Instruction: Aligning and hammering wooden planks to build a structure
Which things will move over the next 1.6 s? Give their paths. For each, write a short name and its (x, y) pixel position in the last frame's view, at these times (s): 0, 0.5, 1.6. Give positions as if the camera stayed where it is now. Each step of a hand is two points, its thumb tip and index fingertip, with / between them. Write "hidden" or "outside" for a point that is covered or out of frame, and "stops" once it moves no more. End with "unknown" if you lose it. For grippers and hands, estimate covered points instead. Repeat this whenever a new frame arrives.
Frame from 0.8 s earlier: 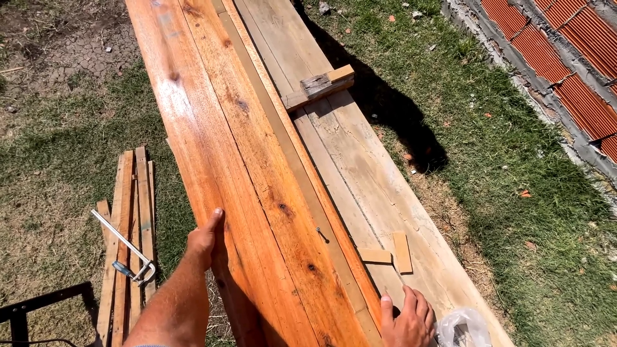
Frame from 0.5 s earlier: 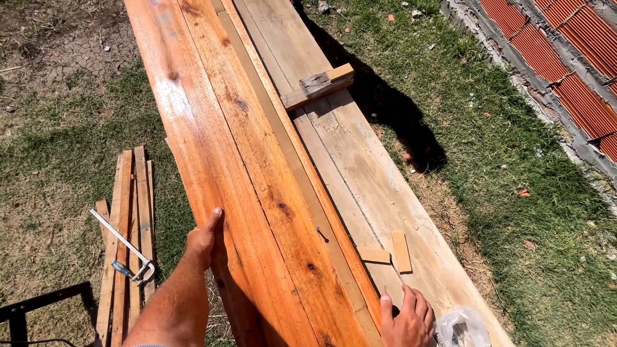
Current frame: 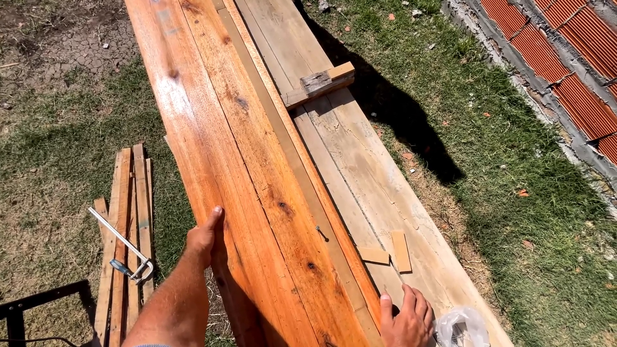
left hand: (221, 208)/(204, 231) (220, 207)/(197, 227) (238, 279)/(248, 288)

